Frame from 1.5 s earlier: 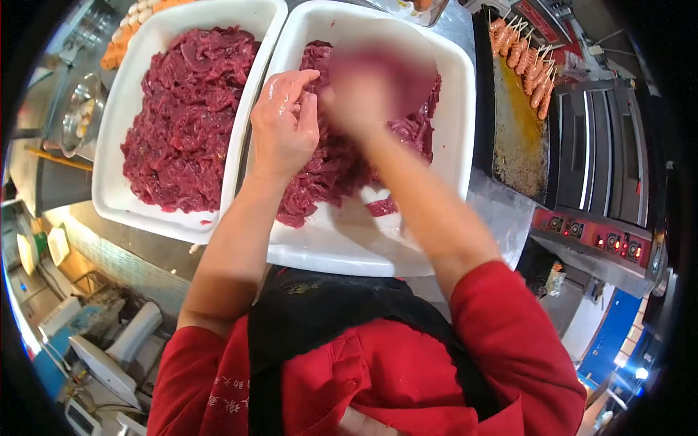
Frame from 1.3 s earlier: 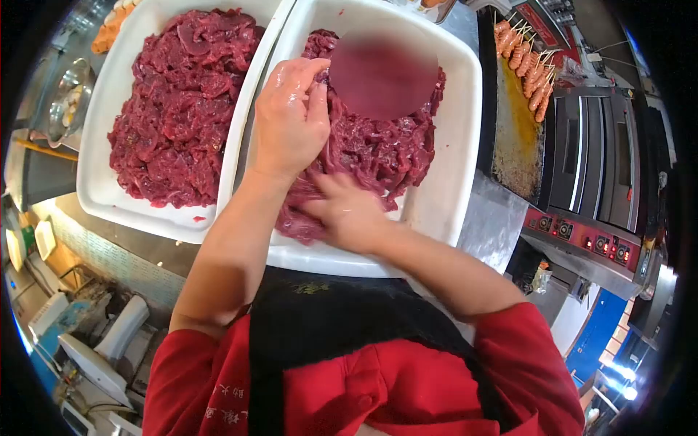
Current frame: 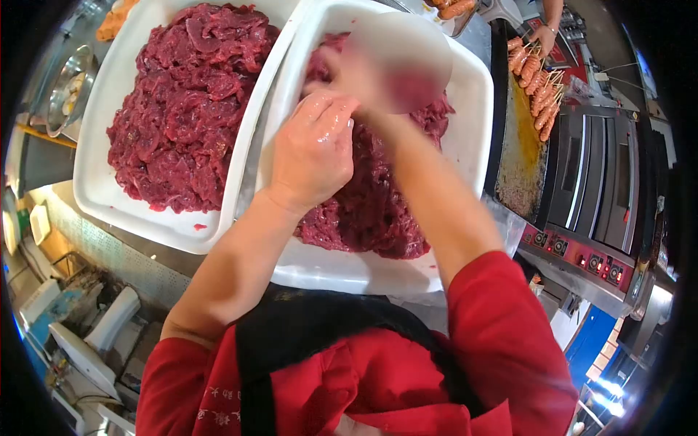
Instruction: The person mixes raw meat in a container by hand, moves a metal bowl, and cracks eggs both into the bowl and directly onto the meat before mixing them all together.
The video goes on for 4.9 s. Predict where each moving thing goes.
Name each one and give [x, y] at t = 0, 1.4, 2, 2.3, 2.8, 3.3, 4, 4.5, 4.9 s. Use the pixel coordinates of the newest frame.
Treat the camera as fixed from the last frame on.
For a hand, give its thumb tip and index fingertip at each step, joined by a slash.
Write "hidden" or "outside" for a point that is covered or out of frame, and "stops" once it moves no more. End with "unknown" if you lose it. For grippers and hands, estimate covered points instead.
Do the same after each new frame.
pile of sliced raw meat: [369, 163] [372, 167] [451, 172] [392, 158] [395, 136] [432, 167] [354, 153] [363, 170] [382, 151]
left hand: [343, 121]/[359, 102] [341, 141]/[336, 105] [494, 122]/[488, 108] [366, 194]/[331, 179] [390, 128]/[363, 85] [468, 169]/[449, 125] [339, 111]/[351, 87] [326, 110]/[348, 90] [325, 106]/[346, 89]
right hand: [322, 85]/[323, 59] [408, 148]/[424, 119] [500, 122]/[498, 94] [409, 242]/[420, 189] [419, 133]/[451, 97] [462, 155]/[459, 119] [370, 157]/[352, 144] [399, 189]/[381, 163] [318, 244]/[304, 210]

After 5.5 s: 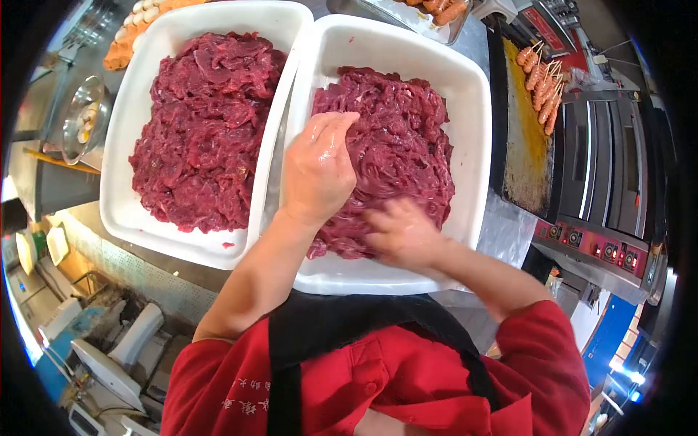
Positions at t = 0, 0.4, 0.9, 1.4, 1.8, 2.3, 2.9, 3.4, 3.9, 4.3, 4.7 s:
pile of sliced raw meat: [384, 158] [388, 151] [395, 156] [388, 158] [381, 160] [380, 163] [381, 167] [394, 200] [435, 179] [391, 173] [436, 166]
left hand: [337, 134]/[353, 117] [338, 135]/[355, 119] [342, 136]/[362, 121] [339, 136]/[358, 124] [345, 136]/[362, 124] [347, 143]/[366, 132] [373, 87]/[369, 56] [410, 174]/[386, 171] [429, 180]/[435, 145] [366, 191]/[354, 191] [454, 139]/[453, 138]
right hand: [382, 250]/[376, 241] [330, 195]/[321, 163] [329, 200]/[321, 161] [324, 169]/[317, 131] [373, 106]/[388, 78] [397, 120]/[408, 91] [398, 120]/[401, 85] [411, 198]/[391, 184] [462, 170]/[457, 139] [399, 210]/[390, 203] [451, 153]/[441, 143]

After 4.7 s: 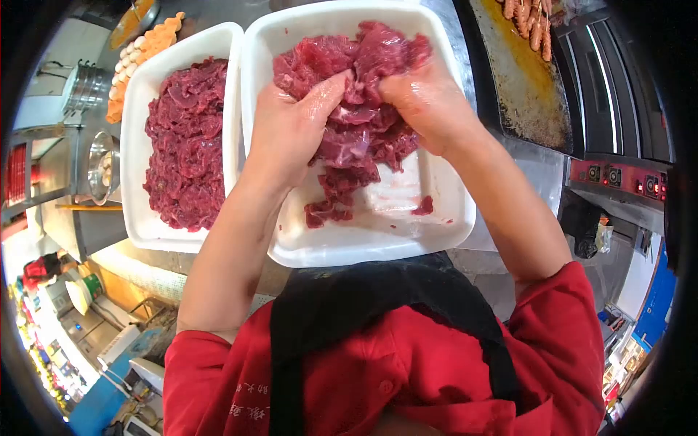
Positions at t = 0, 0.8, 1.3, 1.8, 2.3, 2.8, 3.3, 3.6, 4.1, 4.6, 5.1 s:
pile of sliced raw meat: [351, 107] [341, 107] [346, 123] [340, 125] [340, 137] [353, 131] [355, 160] [351, 111] [354, 146] [352, 94] [346, 134]
left hand: [343, 72]/[350, 73] [321, 37]/[327, 35] [340, 161]/[323, 149] [330, 140]/[320, 116] [340, 101]/[354, 108] [343, 77]/[316, 37] [357, 115]/[350, 113] [334, 56]/[350, 54] [344, 150]/[323, 155] [321, 49]/[342, 30] [354, 159]/[359, 164]
right hand: [370, 89]/[359, 84] [347, 61]/[339, 37] [341, 198]/[348, 156] [358, 83]/[352, 66] [345, 145]/[335, 117] [367, 78]/[351, 58] [351, 133]/[351, 113] [361, 42]/[350, 20] [359, 186]/[378, 140] [380, 61]/[376, 12] [343, 191]/[339, 159]

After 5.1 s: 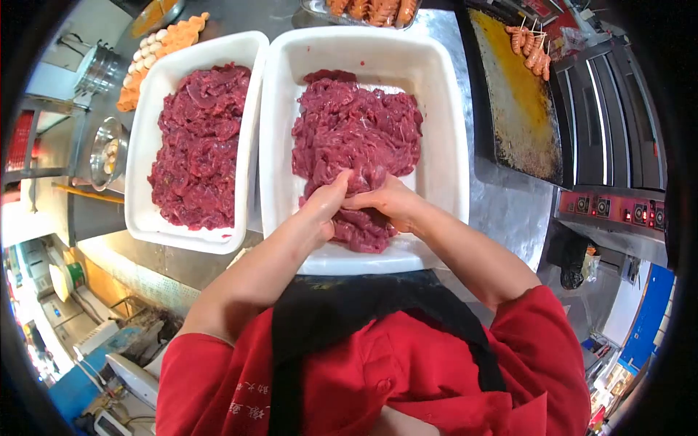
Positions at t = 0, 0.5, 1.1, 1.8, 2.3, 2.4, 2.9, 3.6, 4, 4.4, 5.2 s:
pile of sliced raw meat: [354, 153] [356, 145] [370, 112] [359, 182] [373, 136] [364, 165] [358, 135] [355, 142] [351, 142] [358, 146] [362, 156]
left hand: [359, 177]/[362, 183] [349, 118]/[323, 92] [357, 59]/[361, 56] [362, 119]/[358, 132] [385, 106]/[383, 105] [373, 190]/[357, 161] [340, 101]/[350, 95] [342, 148]/[353, 149] [345, 134]/[311, 124] [337, 128]/[358, 129] [295, 135]/[304, 114]
right hand: [348, 205]/[345, 175] [389, 135]/[400, 90] [406, 28]/[397, 21] [363, 131]/[365, 114] [412, 59]/[405, 50] [394, 159]/[403, 122] [370, 107]/[361, 80] [343, 169]/[343, 136] [386, 141]/[397, 90] [382, 93]/[366, 78] [408, 135]/[396, 121]

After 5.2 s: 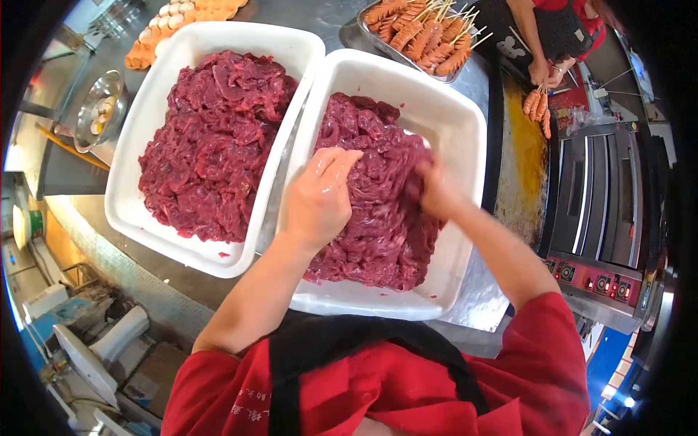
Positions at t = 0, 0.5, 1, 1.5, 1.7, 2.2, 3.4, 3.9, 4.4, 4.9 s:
pile of sliced raw meat: [373, 196] [384, 205] [380, 196] [393, 195] [384, 213] [376, 198] [372, 171] stops
left hand: [337, 172]/[355, 154] [334, 168]/[357, 150] [341, 172]/[361, 158] [341, 173]/[358, 162] [339, 174]/[360, 164] [338, 165]/[356, 156] [89, 213]/[87, 206] [70, 170]/[70, 165] [165, 56]/[170, 34] [169, 41]/[175, 32]
right hand: [425, 189]/[417, 172] [393, 264]/[379, 249] [366, 277]/[350, 260] [352, 250]/[332, 229] [429, 207]/[415, 192] [407, 248]/[400, 243] [268, 184]/[267, 167] [158, 120]/[166, 105] [134, 47]/[143, 43] [139, 33]/[146, 26]

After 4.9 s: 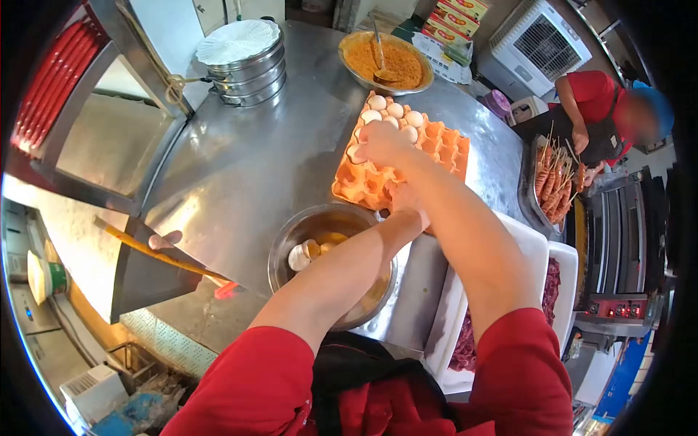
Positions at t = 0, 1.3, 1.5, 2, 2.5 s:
white egg: hidden [510, 291] [511, 312] [518, 323] [522, 318]
cream-colored egg: [357, 153] [546, 289] [532, 317] [530, 337] [524, 346]
left hand: [435, 199]/[429, 183] [513, 287]/[513, 277] [514, 311]/[515, 297] [520, 324]/[523, 311] [522, 312]/[527, 306]
right hand: [360, 151]/[364, 142] [544, 302]/[556, 284] [539, 326]/[541, 308] [542, 346]/[537, 331] [530, 359]/[536, 340]

